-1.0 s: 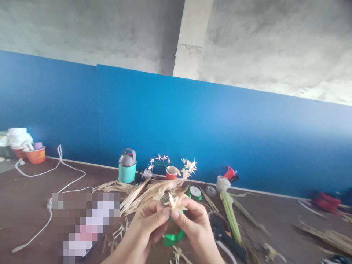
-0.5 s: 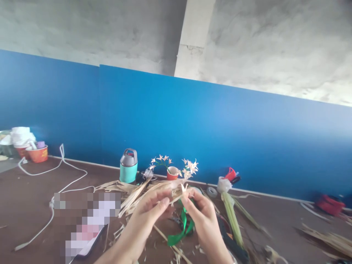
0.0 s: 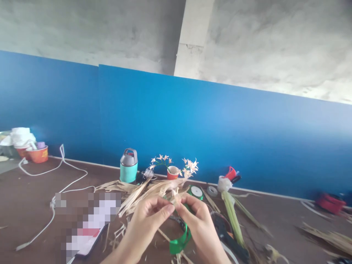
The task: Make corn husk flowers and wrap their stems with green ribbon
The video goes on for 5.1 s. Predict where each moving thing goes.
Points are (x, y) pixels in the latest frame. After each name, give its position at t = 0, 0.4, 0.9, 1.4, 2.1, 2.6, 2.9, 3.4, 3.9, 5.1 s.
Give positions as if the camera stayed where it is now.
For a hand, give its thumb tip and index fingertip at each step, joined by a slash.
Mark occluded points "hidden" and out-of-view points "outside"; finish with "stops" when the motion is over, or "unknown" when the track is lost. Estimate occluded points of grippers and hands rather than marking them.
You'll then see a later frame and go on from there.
corn husk flower on a stem: (175, 196) (174, 198) (174, 200) (170, 200) (169, 200) (168, 198) (169, 201) (176, 209) (174, 203) (175, 202)
green satin ribbon: (180, 239) (180, 241) (181, 243) (180, 243) (185, 248) (183, 247) (177, 232) (181, 238) (178, 237) (176, 235)
left hand: (175, 203)/(173, 211) (178, 213)/(171, 213) (179, 215)/(171, 218) (175, 208)/(168, 215) (174, 213)/(166, 217) (174, 208)/(166, 216) (172, 213)/(168, 220) (175, 221)/(173, 224) (170, 209)/(169, 212) (172, 214)/(169, 216)
right hand: (175, 201)/(176, 209) (175, 205)/(178, 215) (173, 210)/(178, 217) (173, 209)/(170, 208) (173, 210)/(175, 216) (174, 207)/(175, 212) (176, 205)/(171, 206) (176, 218)/(175, 216) (174, 210)/(177, 210) (175, 208)/(176, 209)

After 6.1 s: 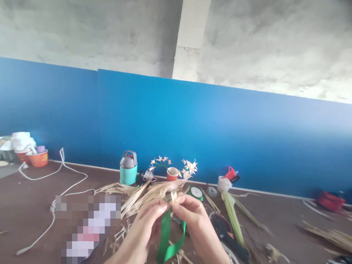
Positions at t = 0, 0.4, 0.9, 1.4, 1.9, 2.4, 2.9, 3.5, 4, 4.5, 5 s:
corn husk flower on a stem: (173, 198) (170, 196) (168, 195) (167, 196) (163, 192) (172, 198) (176, 201) (174, 200) (165, 193) (160, 187) (125, 177)
green satin ribbon: (167, 236) (174, 234) (173, 238) (173, 237) (172, 235) (170, 231) (173, 238) (172, 230) (171, 233) (165, 233) (166, 201)
left hand: (168, 204)/(168, 212) (172, 201)/(165, 210) (169, 199)/(166, 210) (165, 200)/(166, 210) (162, 195)/(161, 208) (172, 202)/(170, 210) (176, 209)/(171, 218) (167, 213)/(171, 217) (168, 200)/(164, 210) (161, 191)/(160, 195) (132, 187)/(130, 186)
right hand: (174, 206)/(176, 209) (171, 209)/(171, 207) (172, 207)/(175, 214) (170, 207)/(173, 214) (167, 205)/(171, 214) (173, 206)/(170, 203) (174, 210)/(175, 213) (171, 207)/(174, 212) (170, 208)/(173, 215) (167, 206)/(169, 216) (199, 207)/(201, 216)

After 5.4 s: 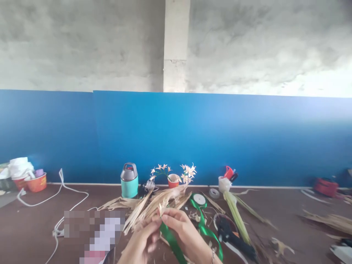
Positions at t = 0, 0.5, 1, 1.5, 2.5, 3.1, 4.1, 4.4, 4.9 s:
corn husk flower on a stem: (162, 211) (166, 213) (172, 202) (173, 204) (175, 210) (175, 206) (168, 204) stops
green satin ribbon: (173, 243) (175, 245) (183, 242) (181, 237) (181, 246) (188, 248) (186, 249) (187, 249) (187, 252)
left hand: (162, 218)/(160, 223) (168, 222)/(162, 230) (172, 213)/(171, 216) (176, 214)/(171, 221) (179, 228)/(178, 231) (175, 221)/(171, 224) (171, 210)/(166, 216) stops
right hand: (163, 217)/(159, 218) (163, 221)/(164, 226) (171, 207)/(175, 214) (173, 212)/(175, 217) (172, 219)/(174, 223) (173, 216)/(177, 219) (168, 211)/(173, 217) stops

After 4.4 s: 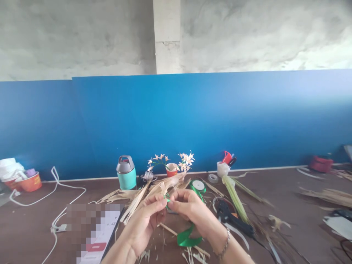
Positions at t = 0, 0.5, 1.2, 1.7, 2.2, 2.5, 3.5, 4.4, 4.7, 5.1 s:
green satin ribbon: (186, 237) (187, 239) (181, 230) (171, 229) (175, 230) (176, 231) (177, 233) (172, 228) (172, 229) (179, 232)
left hand: (169, 199)/(163, 207) (169, 200)/(164, 206) (174, 211)/(171, 212) (168, 204)/(166, 202) (169, 199)/(165, 205) (166, 196)/(163, 204) (171, 202)/(166, 209) (167, 201)/(165, 203) (167, 201)/(167, 206) (171, 201)/(167, 208)
right hand: (165, 202)/(170, 207) (168, 201)/(172, 207) (171, 204)/(171, 205) (168, 199)/(170, 199) (168, 197)/(167, 196) (166, 201)/(169, 202) (169, 198)/(171, 204) (167, 196)/(168, 200) (167, 195)/(170, 200) (168, 199)/(166, 200)

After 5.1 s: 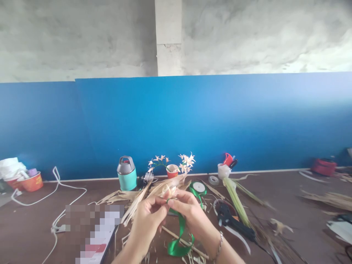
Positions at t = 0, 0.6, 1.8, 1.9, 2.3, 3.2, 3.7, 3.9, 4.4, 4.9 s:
green satin ribbon: (179, 235) (174, 234) (179, 231) (178, 231) (179, 232) (179, 228) (180, 234) (179, 234) (174, 233) (176, 233)
left hand: (171, 203)/(168, 210) (172, 215)/(172, 215) (174, 211)/(167, 215) (175, 211)/(168, 216) (174, 208)/(170, 209) (171, 209)/(167, 204) (174, 211)/(168, 213) (173, 211)/(169, 212) (169, 207)/(167, 215) (170, 209)/(169, 216)
right hand: (169, 201)/(166, 201) (169, 205)/(170, 209) (171, 205)/(171, 208) (171, 205)/(171, 209) (170, 200)/(173, 204) (170, 204)/(170, 208) (170, 202)/(173, 210) (169, 201)/(171, 207) (166, 199)/(169, 208) (166, 200)/(175, 209)

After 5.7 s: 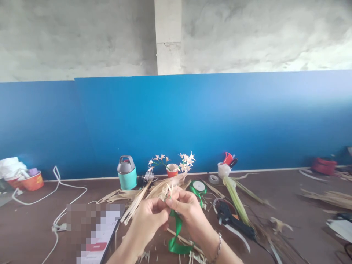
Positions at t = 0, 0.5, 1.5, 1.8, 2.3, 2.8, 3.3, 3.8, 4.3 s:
corn husk flower on a stem: (168, 191) (165, 188) (113, 167) (112, 167) (166, 188) (170, 189) stops
green satin ribbon: (177, 232) (179, 230) (170, 174) (173, 173) (171, 206) (179, 219) stops
left hand: (172, 209)/(168, 216) (168, 202)/(167, 211) (121, 178)/(117, 178) (119, 177)/(117, 177) (167, 201)/(164, 209) (174, 208)/(166, 215) (173, 209)/(170, 211) (174, 203)/(161, 215) (176, 206)/(170, 207)
right hand: (167, 200)/(172, 206) (172, 192)/(166, 200) (219, 173)/(218, 169) (232, 172)/(230, 164) (171, 193)/(167, 195) (169, 197)/(176, 206) (169, 196)/(175, 205) (170, 195)/(176, 203) (172, 193)/(176, 201)

